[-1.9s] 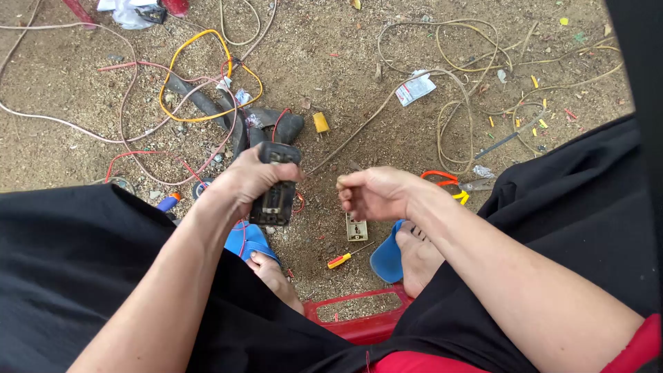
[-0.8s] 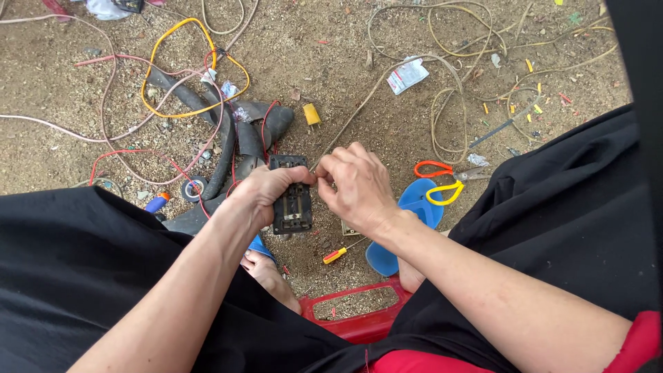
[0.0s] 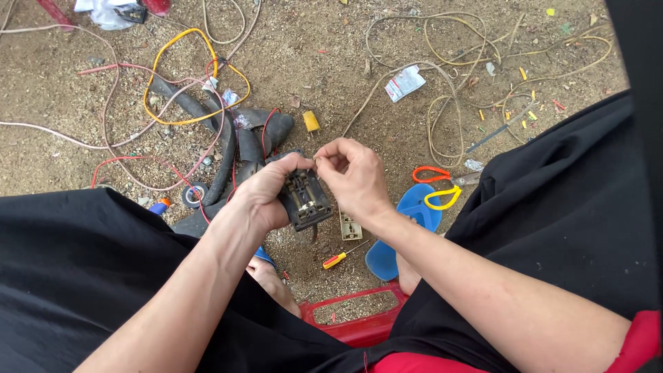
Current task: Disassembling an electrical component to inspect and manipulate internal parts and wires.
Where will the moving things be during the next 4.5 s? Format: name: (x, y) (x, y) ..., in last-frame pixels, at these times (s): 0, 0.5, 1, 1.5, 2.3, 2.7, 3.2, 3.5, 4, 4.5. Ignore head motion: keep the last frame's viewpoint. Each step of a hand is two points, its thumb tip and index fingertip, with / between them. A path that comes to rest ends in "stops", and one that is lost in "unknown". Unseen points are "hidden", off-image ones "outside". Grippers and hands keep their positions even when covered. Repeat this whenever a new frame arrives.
black electrical socket base: (302, 194) (301, 192) (295, 197) (297, 196) (284, 192) stops
left hand: (319, 166)/(319, 167) (317, 166)/(318, 168) (316, 175)/(307, 176) (321, 173)/(314, 174) (308, 181)/(292, 163) (310, 184)/(291, 166) (313, 182)/(295, 151) stops
right hand: (318, 163)/(318, 163) (313, 163)/(315, 159) (321, 172)/(316, 167) (313, 172)/(314, 168) (310, 180)/(318, 183) (310, 184)/(318, 187) (312, 186)/(316, 192) (311, 185)/(314, 193) (311, 184)/(311, 190) (312, 183)/(312, 188)

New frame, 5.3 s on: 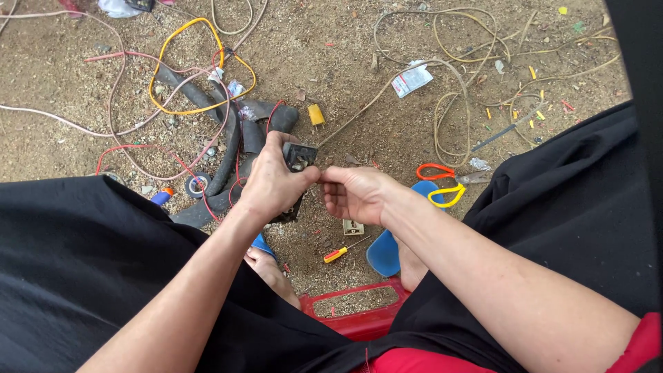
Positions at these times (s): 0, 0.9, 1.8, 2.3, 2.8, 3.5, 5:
black electrical socket base: (294, 178) (294, 184) (291, 177) (296, 161) (303, 165) (303, 166) (284, 183)
left hand: (313, 172)/(298, 145) (312, 168)/(295, 150) (315, 172)/(297, 141) (309, 178)/(297, 139) (315, 186)/(301, 143) (314, 187)/(304, 143) (307, 170)/(289, 149)

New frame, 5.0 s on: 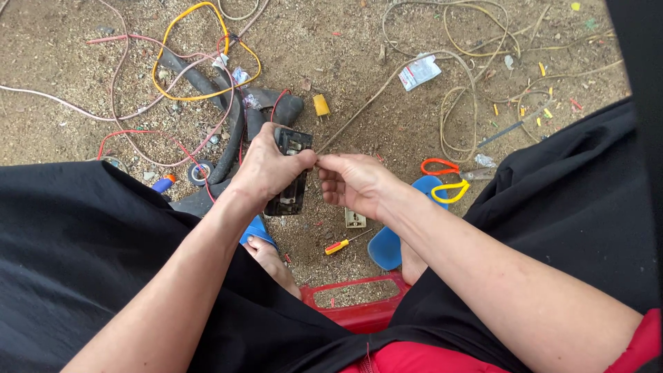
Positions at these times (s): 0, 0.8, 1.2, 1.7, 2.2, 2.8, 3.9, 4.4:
black electrical socket base: (290, 173) (294, 139) (299, 119) (299, 122) (287, 123) (293, 130) (290, 136) (294, 140)
long tan electrical cord: (379, 91) (387, 88) (395, 77) (395, 77) (400, 75) (402, 72) (398, 74) (394, 76)
left hand: (314, 160)/(295, 139) (327, 105)/(313, 108) (295, 88)/(321, 93) (293, 89)/(310, 102) (280, 91)/(307, 105) (291, 97)/(310, 116) (292, 102)/(305, 123) (299, 110)/(307, 117)
right hand: (313, 161)/(316, 165) (322, 111)/(319, 117) (323, 85)/(325, 96) (324, 88)/(329, 94) (305, 93)/(303, 92) (310, 95)/(315, 95) (311, 107)/(308, 107) (312, 105)/(317, 106)

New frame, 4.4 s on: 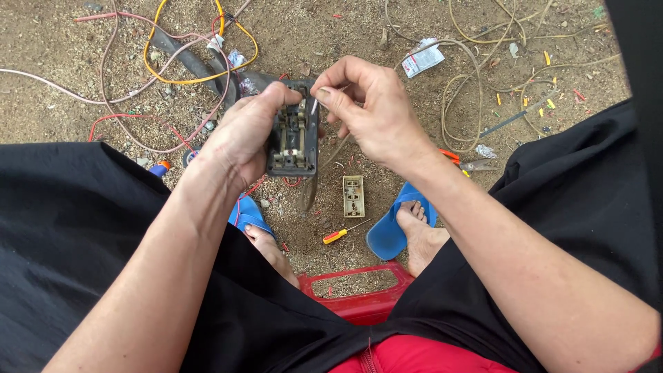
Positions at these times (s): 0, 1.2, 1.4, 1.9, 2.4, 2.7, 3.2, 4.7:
black electrical socket base: (293, 130) (301, 108) (302, 105) (303, 98) (310, 105) (310, 104) (307, 99) (308, 128)
long tan electrical cord: (401, 62) (418, 53) (415, 54) (417, 56) (417, 55) (419, 55) (421, 54) (395, 77)
left hand: (299, 98)/(307, 104) (291, 81)/(297, 89) (291, 80)/(303, 86) (286, 73)/(301, 80) (293, 81)/(305, 84) (293, 77)/(299, 83) (290, 73)/(296, 78) (303, 99)/(310, 97)
right hand: (313, 93)/(318, 94) (314, 74)/(319, 70) (317, 75)/(319, 70) (315, 73)/(319, 76) (324, 93)/(332, 89) (330, 96)/(333, 91) (322, 77)/(328, 81) (321, 110)/(323, 106)

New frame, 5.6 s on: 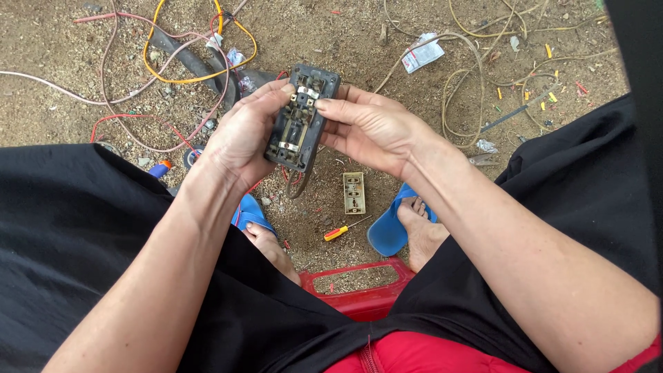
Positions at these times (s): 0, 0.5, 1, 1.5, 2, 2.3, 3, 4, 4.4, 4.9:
left hand: (292, 87)/(301, 83) (286, 85)/(296, 80) (299, 89)/(300, 82) (311, 99)/(312, 82) (307, 97)/(302, 87) (309, 95)/(300, 85) (313, 99)/(311, 84) (319, 100)/(316, 80) (308, 101)/(307, 84) (324, 108)/(317, 92)
right hand: (317, 103)/(318, 94) (317, 101)/(311, 106) (316, 99)/(312, 108) (319, 96)/(325, 104) (322, 85)/(320, 101) (321, 94)/(324, 101) (319, 97)/(326, 105) (326, 94)/(332, 98) (325, 100)/(339, 100) (325, 107)/(335, 108)

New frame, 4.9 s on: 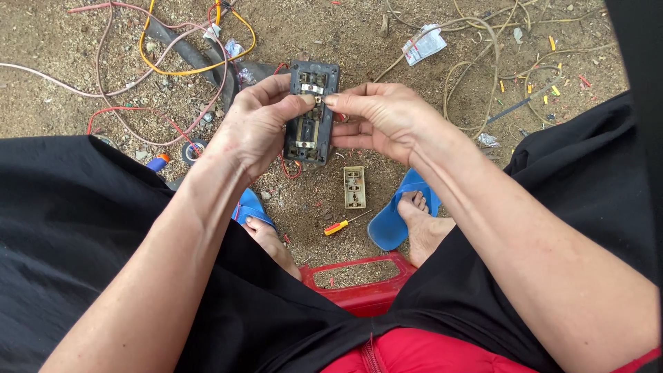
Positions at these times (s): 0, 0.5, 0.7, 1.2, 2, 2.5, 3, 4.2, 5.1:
black electrical socket base: (311, 112) (310, 114) (310, 110) (312, 114) (312, 114) (316, 118) (316, 120) (315, 138) (312, 124)
left hand: (325, 101)/(317, 85) (322, 101)/(319, 86) (316, 98)/(316, 81) (328, 106)/(319, 82) (302, 97)/(309, 81) (292, 104)/(296, 94) (290, 107)/(291, 105) (292, 121)/(290, 120) (286, 110)/(284, 109)
right hand: (325, 101)/(336, 101) (321, 100)/(334, 101) (323, 96)/(333, 99) (327, 101)/(333, 105) (330, 102)/(331, 104) (331, 103)/(334, 106) (330, 107)/(333, 108) (324, 125)/(328, 125) (322, 111)/(326, 112)

